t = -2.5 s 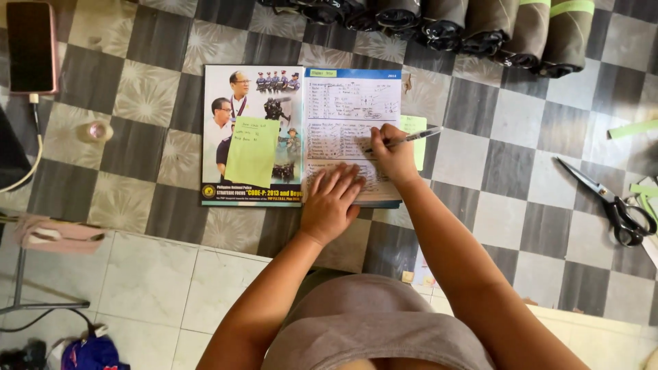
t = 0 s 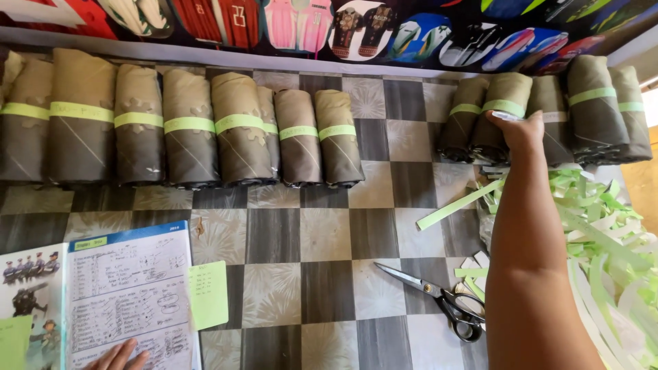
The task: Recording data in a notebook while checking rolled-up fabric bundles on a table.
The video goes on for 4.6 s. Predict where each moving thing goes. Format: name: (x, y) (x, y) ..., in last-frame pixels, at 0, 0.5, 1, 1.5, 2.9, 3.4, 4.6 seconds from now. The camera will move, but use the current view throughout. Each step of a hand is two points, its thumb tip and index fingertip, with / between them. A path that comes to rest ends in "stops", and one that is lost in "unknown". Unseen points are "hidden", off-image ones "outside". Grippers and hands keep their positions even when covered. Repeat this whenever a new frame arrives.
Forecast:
ballpoint pen: (506, 116) (386, 115) (300, 129) (157, 297) (136, 296) (144, 286) (410, 336)
olive fabric roll with green band: (502, 115) (363, 99) (287, 121) (289, 145) stops
left hand: outside/(148, 351) outside/(139, 349) outside/(129, 363) outside/(113, 367) outside outside outside
right hand: (485, 114)/(530, 114) (357, 109)/(399, 85) (278, 126)/(315, 105) (107, 285)/(111, 284) (107, 286)/(116, 305) (108, 284)/(114, 305) (373, 306)/(374, 317)

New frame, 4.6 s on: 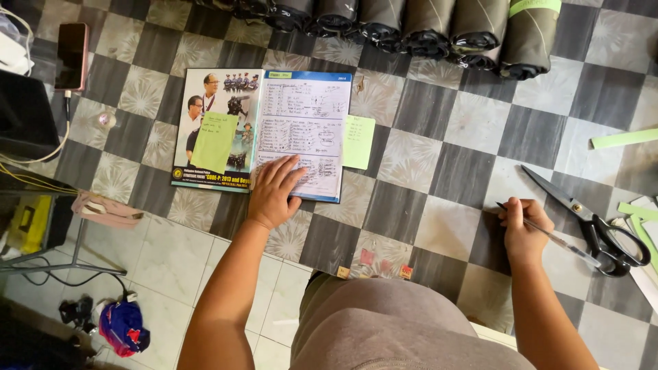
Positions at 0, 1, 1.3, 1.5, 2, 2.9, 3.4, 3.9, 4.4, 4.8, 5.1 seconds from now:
ballpoint pen: (549, 235) outside outside outside (602, 46) (376, 216) (321, 177) (305, 145) stops
slim olive fabric roll with green band: hidden outside outside outside (590, 13) (556, 43) (556, 43) (556, 43) hidden hidden hidden
left hand: (296, 194)/(305, 169) (312, 195)/(316, 164) (319, 176)/(322, 153) (312, 182)/(315, 163) (302, 195)/(312, 167) (298, 193)/(302, 167) (289, 193)/(292, 170) (287, 191)/(291, 169) stops
right hand: (514, 199)/(509, 210) outside outside outside (577, 26)/(613, 13) (367, 191)/(368, 178) (319, 151)/(321, 125) (295, 117)/(296, 107) stops

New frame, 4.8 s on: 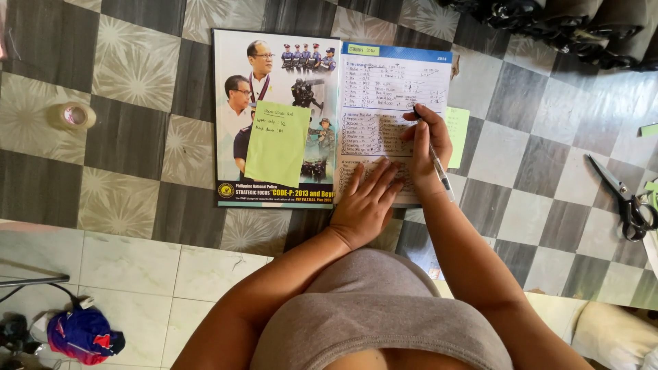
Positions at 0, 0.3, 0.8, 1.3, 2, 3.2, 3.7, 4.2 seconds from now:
ballpoint pen: (435, 157) (434, 156) (435, 156) (458, 153) (459, 152) (459, 152) (452, 159) (480, 139)
right hand: (425, 123)/(417, 107) (424, 124)/(417, 108) (426, 124)/(419, 108) (452, 122)/(448, 103) (450, 123)/(446, 105) (447, 121)/(442, 108) (418, 131)/(420, 152) (443, 117)/(430, 140)

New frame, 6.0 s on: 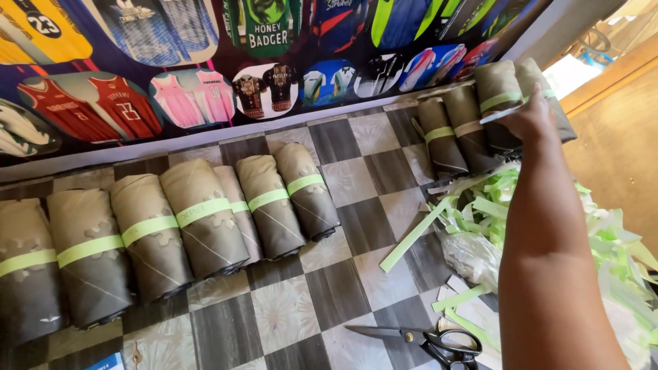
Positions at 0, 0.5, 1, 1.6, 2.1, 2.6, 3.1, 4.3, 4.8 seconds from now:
ballpoint pen: (502, 114) (449, 142) (274, 195) (242, 214) outside outside outside stops
thick olive fabric roll with green band: (501, 103) (443, 109) (265, 179) (241, 194) (240, 248) stops
right hand: (485, 119)/(541, 84) (425, 135)/(487, 79) (248, 199)/(297, 153) (216, 215)/(273, 168) outside outside outside outside outside

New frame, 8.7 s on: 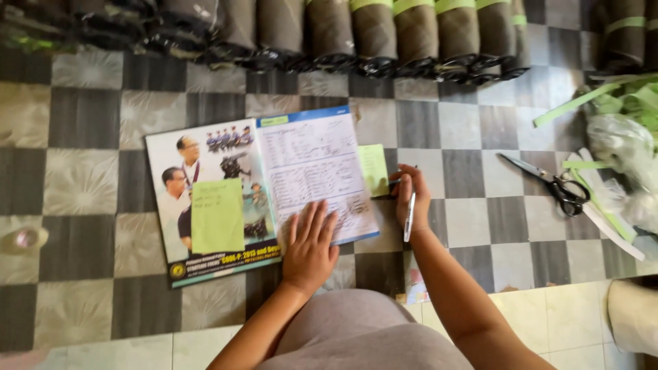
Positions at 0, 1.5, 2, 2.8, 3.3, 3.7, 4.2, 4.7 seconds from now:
ballpoint pen: (411, 208) (410, 208) (410, 208) (424, 204) (337, 179) (340, 177) (358, 162) (481, 194)
left hand: (333, 244)/(336, 213) (337, 244)/(338, 213) (337, 244)/(339, 214) (335, 245)/(335, 215) (333, 246)/(331, 219) (334, 248)/(331, 219) (332, 248)/(333, 218) (348, 242)/(349, 213)
right hand: (408, 174)/(399, 168) (405, 177)/(398, 170) (407, 177)/(398, 171) (422, 169)/(410, 158) (292, 175)/(300, 180) (308, 165)/(318, 185) (329, 155)/(328, 177) (452, 176)/(440, 188)

